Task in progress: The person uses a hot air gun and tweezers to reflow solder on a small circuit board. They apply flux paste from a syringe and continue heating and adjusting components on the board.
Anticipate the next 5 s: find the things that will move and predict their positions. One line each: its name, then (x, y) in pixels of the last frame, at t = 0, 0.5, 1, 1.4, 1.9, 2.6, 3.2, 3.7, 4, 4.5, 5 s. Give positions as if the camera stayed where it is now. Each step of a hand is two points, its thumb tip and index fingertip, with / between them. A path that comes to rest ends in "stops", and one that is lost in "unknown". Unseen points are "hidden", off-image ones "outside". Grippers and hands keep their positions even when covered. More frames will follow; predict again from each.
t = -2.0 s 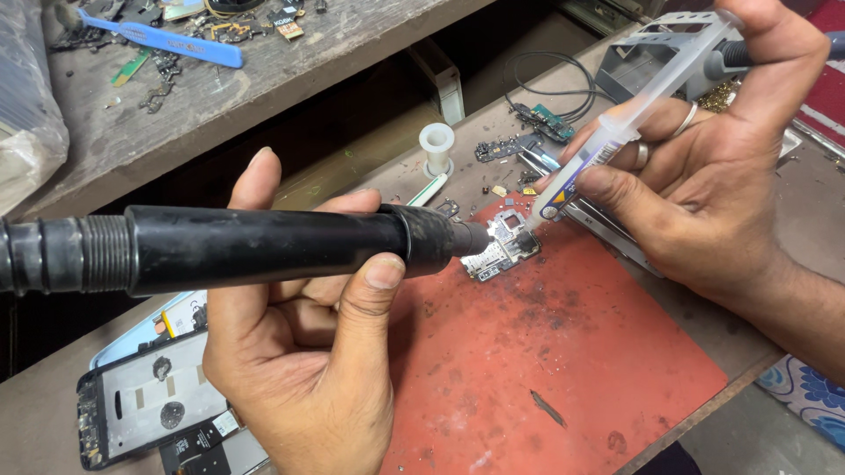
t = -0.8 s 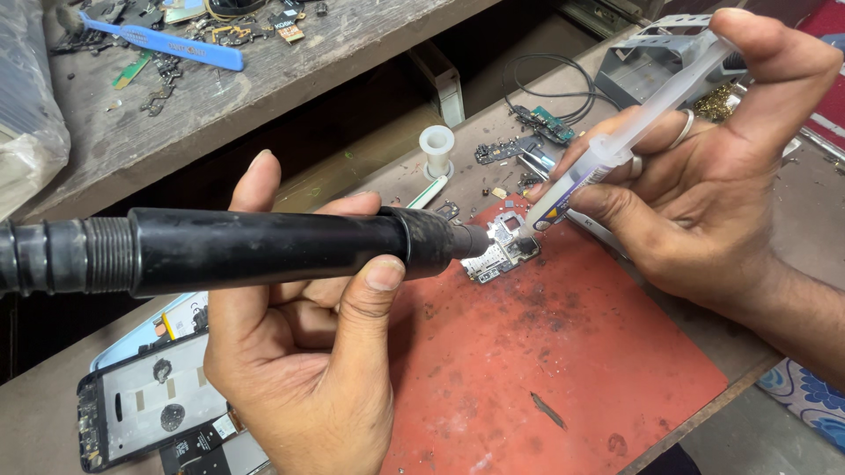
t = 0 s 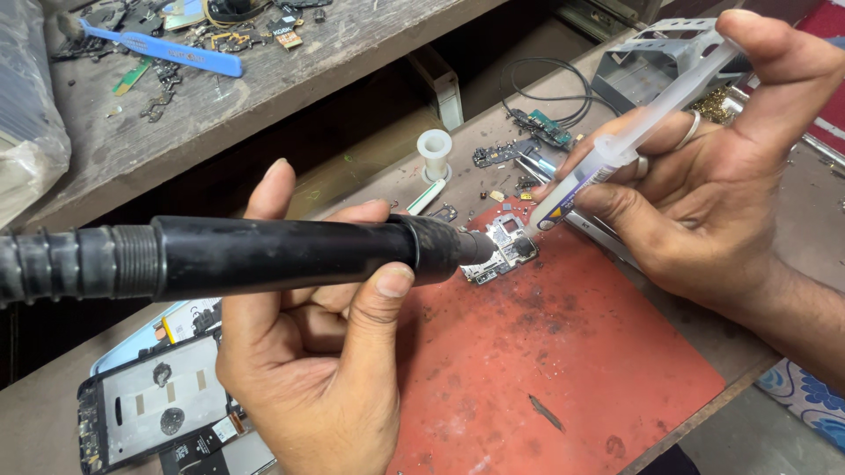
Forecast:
flux paste syringe: (614, 152) (606, 157) (626, 140) (607, 155) (599, 150) (600, 147) (636, 60) (602, 132) (618, 119) stops
curved silver tweezers: (602, 239) (602, 239) (602, 239) (602, 239) (602, 239) (602, 239) (602, 239) (602, 239) (575, 217) (621, 205) (612, 193)
right hand: (596, 171)/(715, 36) (583, 185)/(696, 34) (602, 175)/(701, 45) (593, 178)/(710, 39) (586, 179)/(698, 43) (587, 173)/(706, 28) (637, 113)/(658, 14) (619, 173)/(617, 124) (591, 228)/(608, 198) (616, 211)/(630, 194) (634, 192)/(607, 190)

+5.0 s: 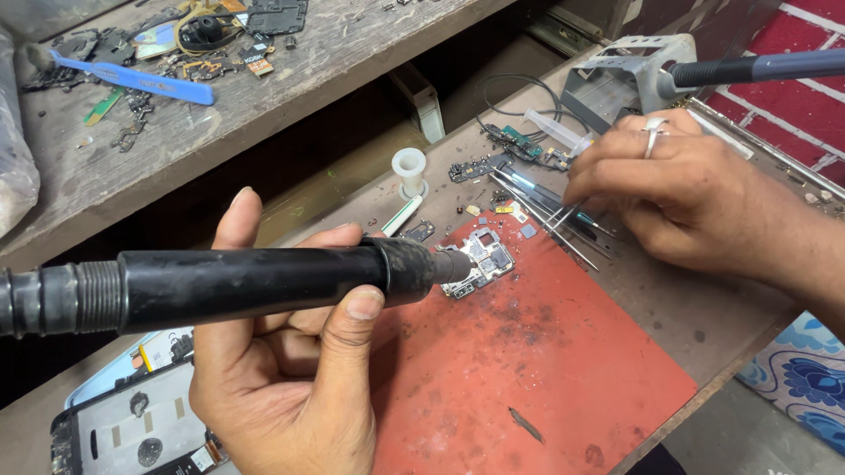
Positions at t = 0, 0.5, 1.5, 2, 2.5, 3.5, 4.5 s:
curved silver tweezers: (576, 207) (565, 208) (601, 190) (569, 205) (563, 209) (561, 210) (523, 241)
right hand: (602, 203)/(576, 203) (602, 200)/(578, 204) (621, 184)/(623, 182) (611, 192)/(589, 197) (608, 198)/(585, 202) (601, 203)/(586, 205) (553, 232)/(550, 231)

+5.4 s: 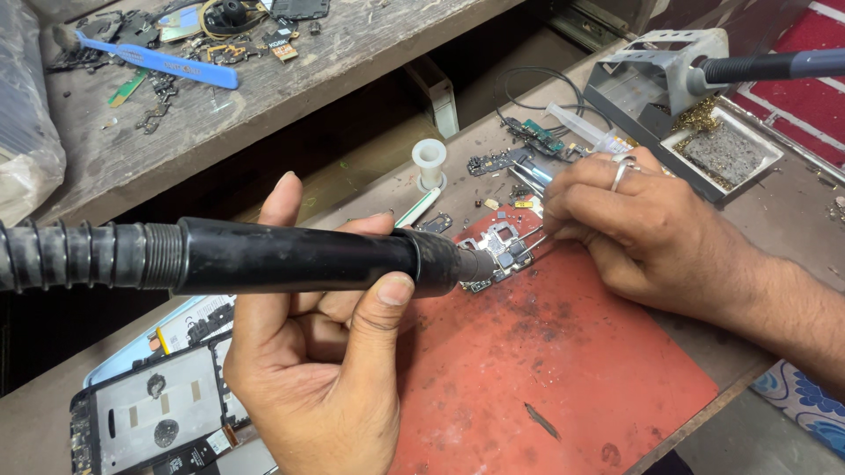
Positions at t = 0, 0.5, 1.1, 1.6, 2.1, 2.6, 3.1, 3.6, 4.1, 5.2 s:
black hot air gun: (298, 259) (298, 259) (294, 261) (283, 269) (270, 272) (266, 268) (272, 268) stops
curved silver tweezers: (541, 236) (543, 236) (542, 238) (542, 238) (563, 207) (616, 225) (617, 237) stops
right hand: (578, 228)/(565, 228) (578, 229)/(564, 227) (571, 233)/(563, 230) (568, 235)/(563, 228) (591, 207)/(571, 186) (590, 230)/(583, 224) (590, 242)/(583, 242) stops

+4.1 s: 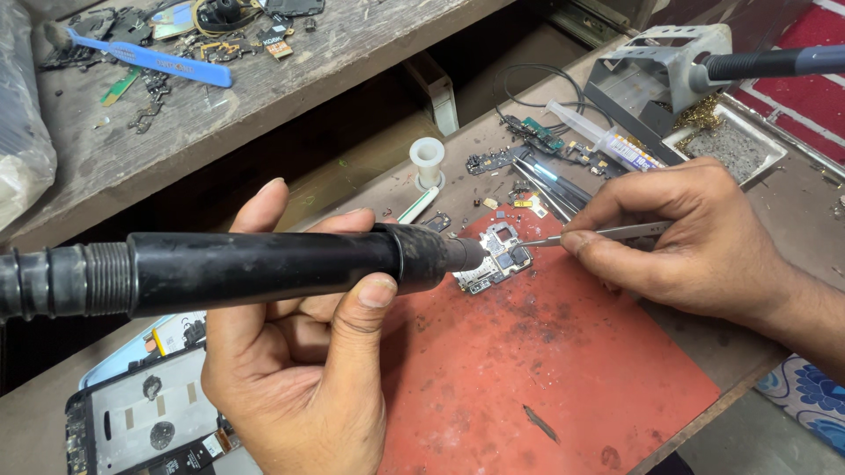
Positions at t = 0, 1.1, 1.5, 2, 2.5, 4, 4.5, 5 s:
black hot air gun: (264, 267) (264, 268) (265, 267) (265, 266) (266, 267) (294, 273) (307, 274) (324, 273)
left hand: (385, 268)/(272, 194) (385, 270)/(270, 194) (385, 271)/(270, 195) (386, 268)/(270, 192) (387, 269)/(273, 195) (405, 278)/(313, 208) (418, 281)/(324, 208) (428, 284)/(337, 205)

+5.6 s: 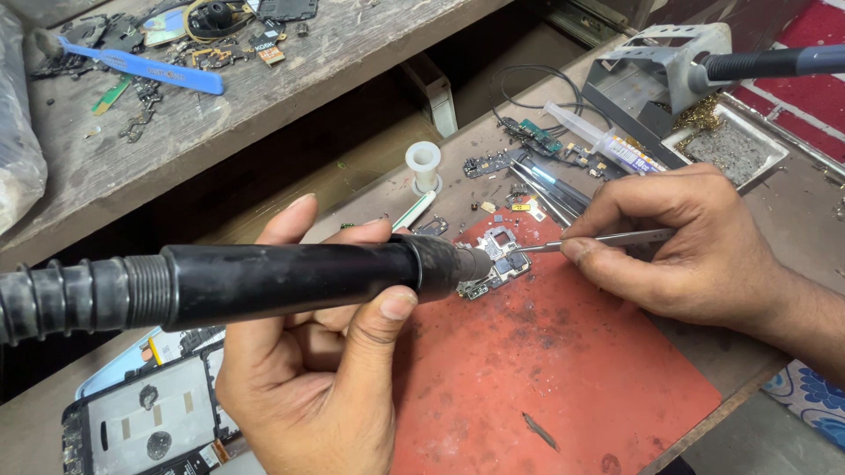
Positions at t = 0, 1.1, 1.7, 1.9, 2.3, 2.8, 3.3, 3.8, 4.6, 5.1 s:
black hot air gun: (289, 280) (323, 277) (323, 278) (315, 278) stops
left hand: (406, 285)/(306, 211) (427, 288)/(332, 208) (423, 286)/(331, 212) (413, 284)/(324, 210) stops

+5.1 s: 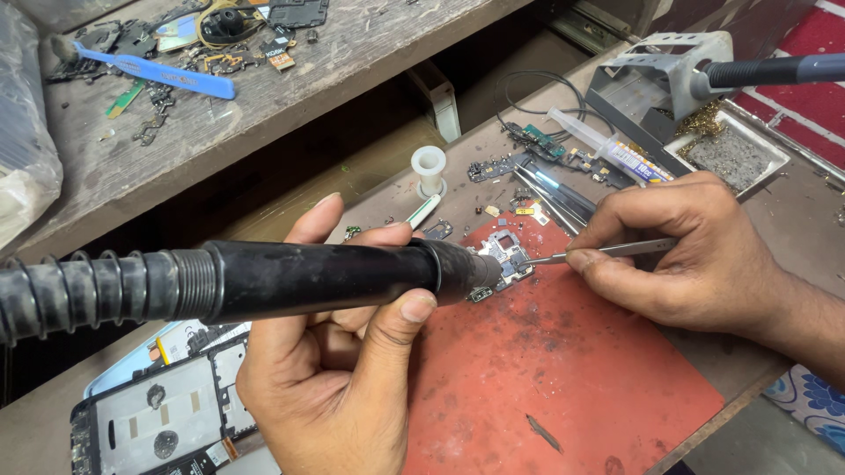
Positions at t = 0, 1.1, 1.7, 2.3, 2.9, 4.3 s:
black hot air gun: (318, 276) (324, 276) (285, 276) (318, 278) (326, 279) (320, 267)
left hand: (424, 288)/(330, 210) (427, 289)/(332, 209) (403, 284)/(301, 204) (425, 288)/(331, 211) (432, 289)/(335, 210) (426, 281)/(291, 195)

